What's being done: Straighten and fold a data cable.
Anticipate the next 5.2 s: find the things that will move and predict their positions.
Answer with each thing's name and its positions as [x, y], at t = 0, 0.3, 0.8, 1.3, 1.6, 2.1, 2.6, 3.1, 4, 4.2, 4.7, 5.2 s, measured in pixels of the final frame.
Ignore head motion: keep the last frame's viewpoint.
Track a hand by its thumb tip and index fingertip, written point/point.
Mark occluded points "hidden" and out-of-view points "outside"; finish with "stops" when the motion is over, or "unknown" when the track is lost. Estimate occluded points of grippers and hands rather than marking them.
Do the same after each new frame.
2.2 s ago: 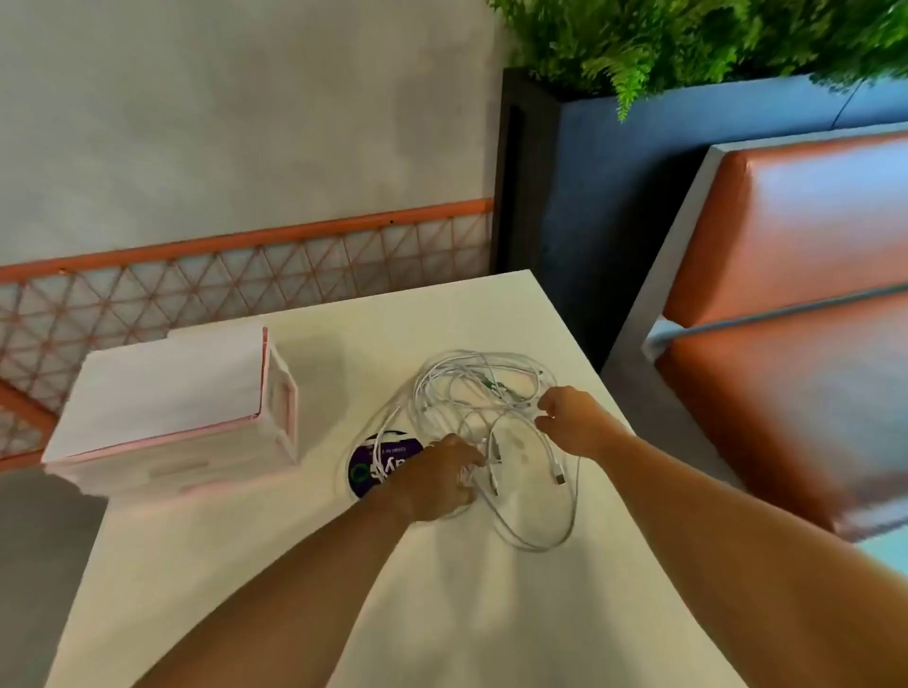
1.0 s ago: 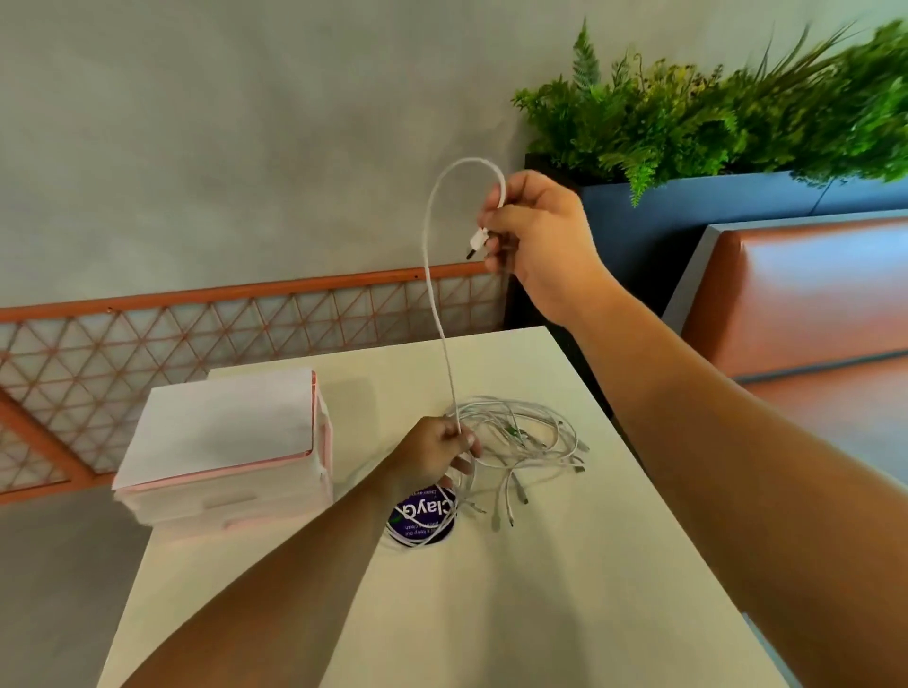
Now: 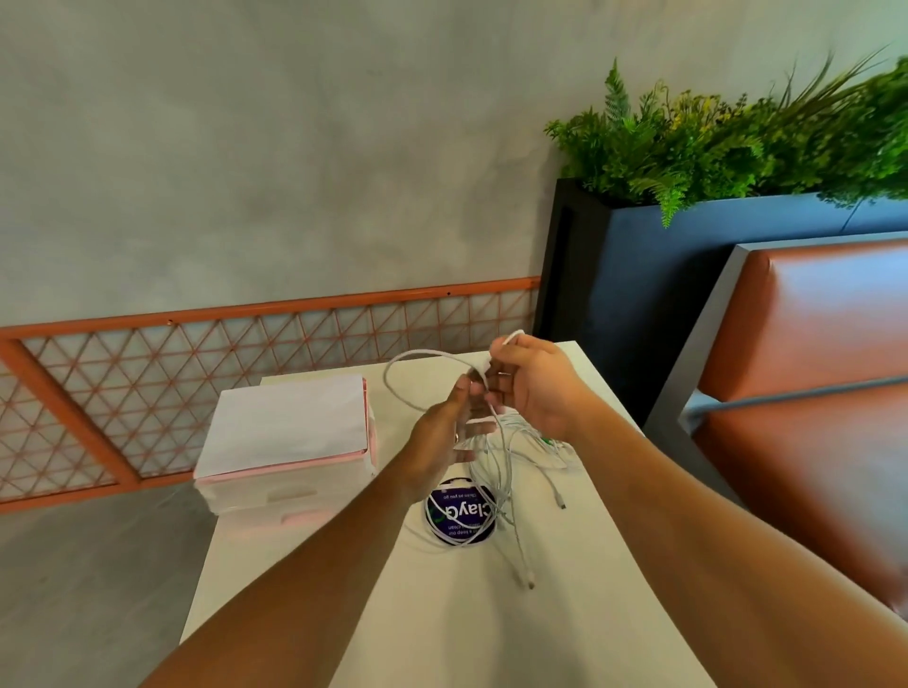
white data cable: [499, 426] [486, 402] [477, 434] [472, 457] [474, 480] [493, 551] [488, 568] [505, 652] [567, 544] [563, 553] [531, 568] [464, 584]
left hand: [463, 376]/[500, 399] [477, 434]/[492, 453] [383, 497]/[402, 500] [395, 527]/[404, 539] [422, 525]/[414, 540] [427, 491]/[444, 512] [346, 527]/[355, 544] [319, 594]/[319, 599] [264, 659]/[273, 662] [264, 647]/[280, 643] [423, 610]/[428, 612] [408, 599]/[403, 608]
right hand: [491, 353]/[488, 354] [520, 313]/[513, 311] [590, 442]/[588, 438] [558, 500]/[550, 504] [503, 485]/[513, 493] [469, 467]/[446, 464] [424, 526]/[413, 544] [419, 572]/[434, 594] [461, 598]/[464, 604] [451, 598]/[452, 610] [437, 609]/[435, 624] [514, 576]/[515, 586]

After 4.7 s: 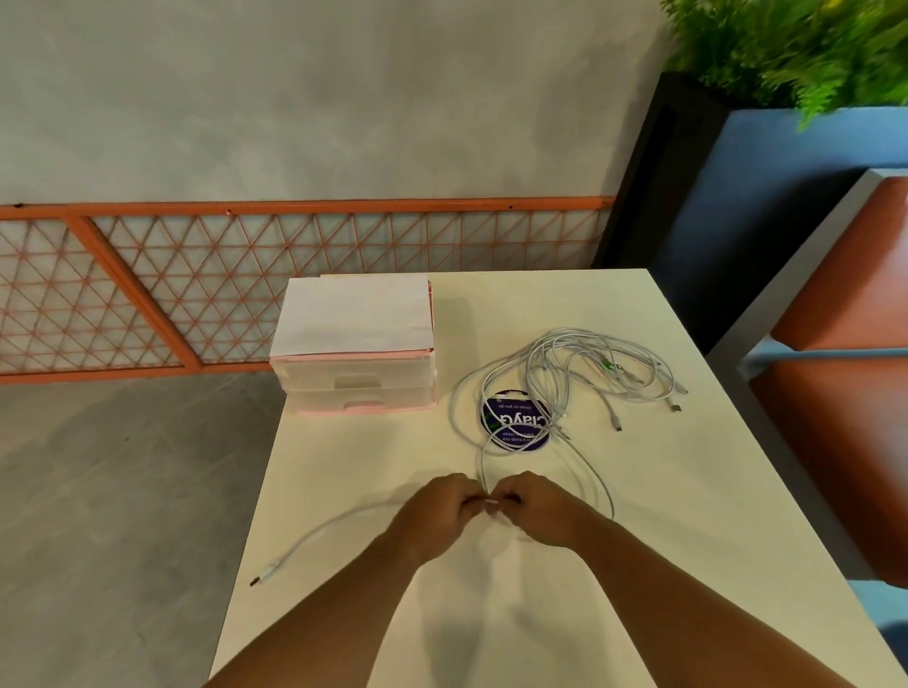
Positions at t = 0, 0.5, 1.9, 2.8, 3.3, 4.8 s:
white data cable: [596, 479] [526, 485] [510, 479] [500, 477] [489, 486] [514, 493]
left hand: [486, 501]/[489, 503] [471, 489]/[465, 497] [624, 498]/[610, 511] [595, 489]/[592, 490] [590, 481]/[593, 485] [510, 489]/[501, 491]
right hand: [499, 502]/[495, 514] [576, 485]/[575, 494] [636, 502]/[627, 505] [789, 508]/[772, 507] [797, 524]/[793, 517] [527, 495]/[524, 496]

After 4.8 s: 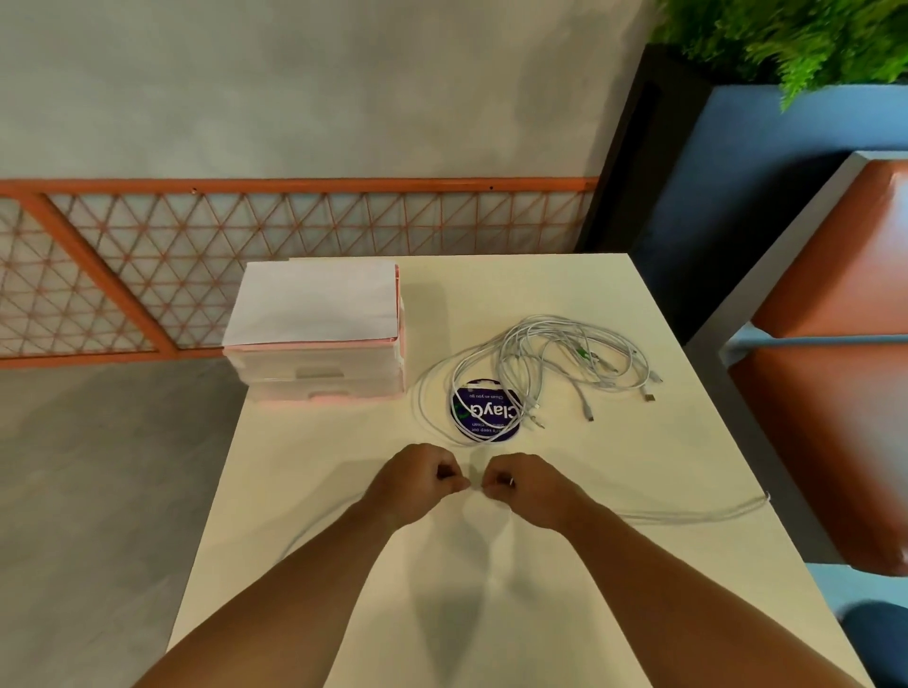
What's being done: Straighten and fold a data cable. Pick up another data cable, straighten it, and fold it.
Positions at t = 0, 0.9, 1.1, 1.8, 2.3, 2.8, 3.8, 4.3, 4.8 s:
white data cable: [474, 485] [519, 485] [523, 482] [561, 508] [545, 509] [560, 502] [562, 527] [562, 516] [560, 492]
white data cable: hidden hidden hidden hidden hidden hidden [587, 340] [554, 308] [515, 263]
tangled bunch of white cables: [536, 365] [536, 365] [536, 365] [536, 365] [536, 365] [536, 365] [536, 365] [525, 356] [518, 345]
left hand: [469, 481]/[460, 484] [401, 475]/[389, 493] [367, 480]/[373, 487] [367, 460]/[365, 501] [321, 448]/[327, 444] [386, 409]/[390, 415] [451, 387]/[453, 412] [445, 375]/[449, 400] [428, 352]/[434, 379]
right hand: [487, 487]/[484, 488] [458, 468]/[458, 478] [475, 468]/[473, 476] [407, 463]/[402, 468] [428, 508]/[439, 510] [470, 513]/[473, 510] [646, 397]/[635, 383] [617, 309]/[613, 290] [645, 25]/outside

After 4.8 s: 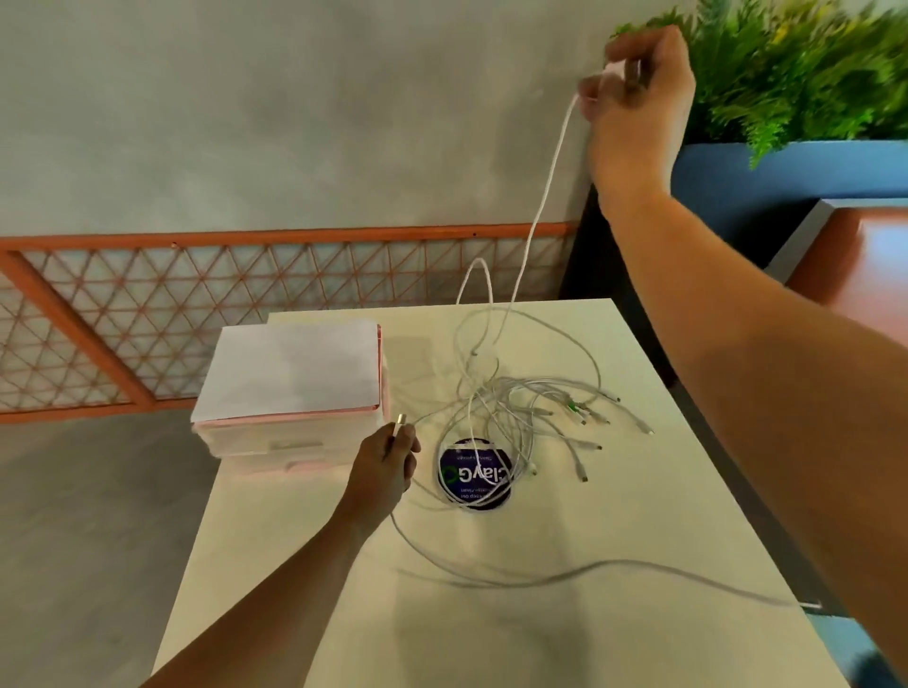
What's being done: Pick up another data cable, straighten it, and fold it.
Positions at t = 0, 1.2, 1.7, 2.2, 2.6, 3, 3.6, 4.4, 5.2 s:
white data cable: [556, 577] [525, 554] [512, 524] [529, 526] [525, 535] [538, 539] [548, 553] [534, 542] [538, 535]
white data cable: [497, 333] [496, 453] [519, 431] [532, 371] [541, 344] [533, 322] [513, 381] [473, 400] [480, 292]
tangled bunch of white cables: [504, 421] [491, 442] [491, 442] [511, 435] [517, 420] [507, 391] [480, 421] [489, 424] [494, 410]
left hand: [410, 422]/[417, 451] [426, 401]/[434, 412] [341, 395]/[356, 412] [333, 391]/[345, 408] [324, 388]/[333, 413] [327, 402]/[334, 426] [423, 358]/[430, 386] [387, 400]/[384, 420] [385, 391]/[386, 411]
right hand: [614, 108]/[613, 64] [411, 384]/[416, 376] [537, 430]/[531, 440] [580, 307]/[573, 305] [563, 264]/[554, 308] [542, 269]/[533, 260] [449, 338]/[443, 340] [520, 409]/[508, 411] [526, 251]/[519, 246]

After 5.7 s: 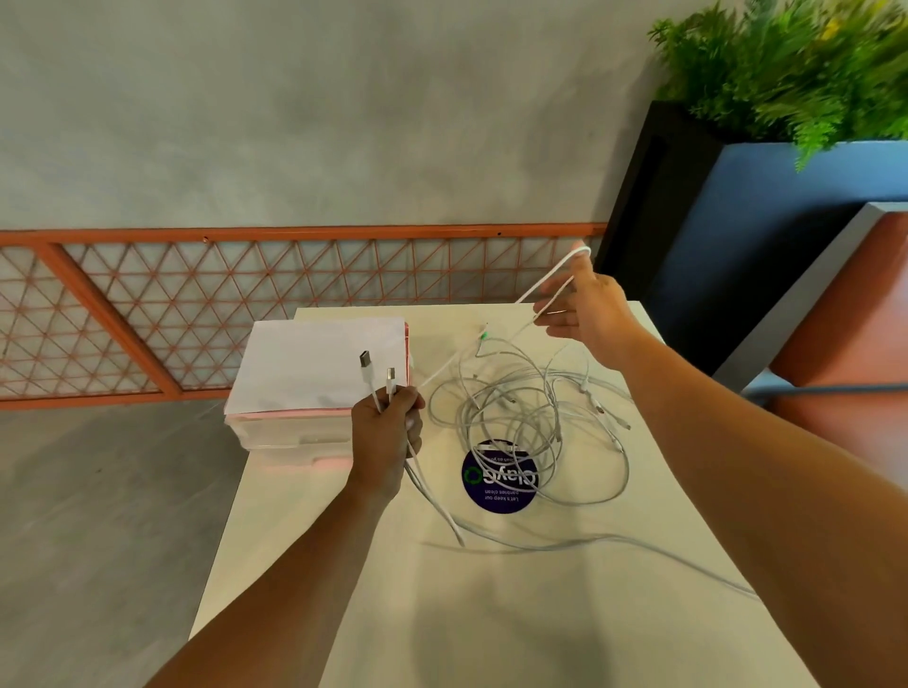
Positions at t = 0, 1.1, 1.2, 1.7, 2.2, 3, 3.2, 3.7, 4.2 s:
white data cable: [570, 542] [580, 580] [579, 584] [544, 600] [525, 610] [537, 589] [602, 583] [570, 571] [590, 595]
white data cable: [518, 302] [503, 490] [500, 494] [476, 490] [462, 491] [474, 493] stops
left hand: [411, 394]/[419, 409] [401, 460]/[417, 476] [400, 462]/[417, 480] [385, 461]/[408, 490] [354, 461]/[378, 482] [320, 440]/[348, 457] [322, 452]/[334, 447] [309, 471]/[323, 459] [264, 469]/[279, 478]
right hand: [578, 248]/[539, 294] [693, 499]/[666, 478] [680, 490]/[659, 462] [417, 430]/[414, 438] [385, 446]/[386, 445] [336, 456]/[341, 480] [328, 520]/[332, 527] [372, 531]/[350, 547] [432, 557]/[410, 572]

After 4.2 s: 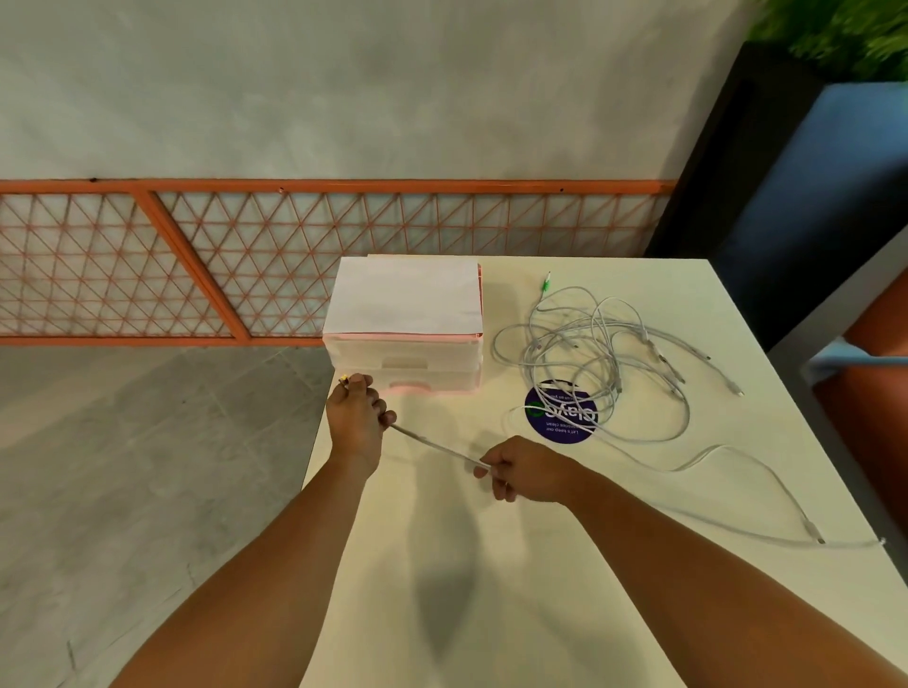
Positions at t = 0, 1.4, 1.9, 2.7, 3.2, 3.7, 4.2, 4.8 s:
white data cable: [653, 505] [618, 484] [568, 468] [562, 464] [602, 458] [660, 453] [644, 442] [640, 441]
white data cable: [546, 413] [561, 417] [569, 465] [562, 465] [602, 454] [660, 452] [644, 442] [640, 441]
left hand: [360, 379]/[373, 386] [506, 467]/[505, 476] [468, 458]/[473, 467] [461, 454]/[466, 448] [610, 452]/[609, 438] [659, 451]/[652, 459] [644, 440]/[639, 438] [637, 444]/[635, 446]
right hand: [503, 468]/[482, 479] [510, 463]/[507, 468] [583, 467]/[597, 476] [674, 485]/[660, 488] [669, 463]/[654, 462] [729, 476]/[713, 480] [836, 506]/[822, 500] outside

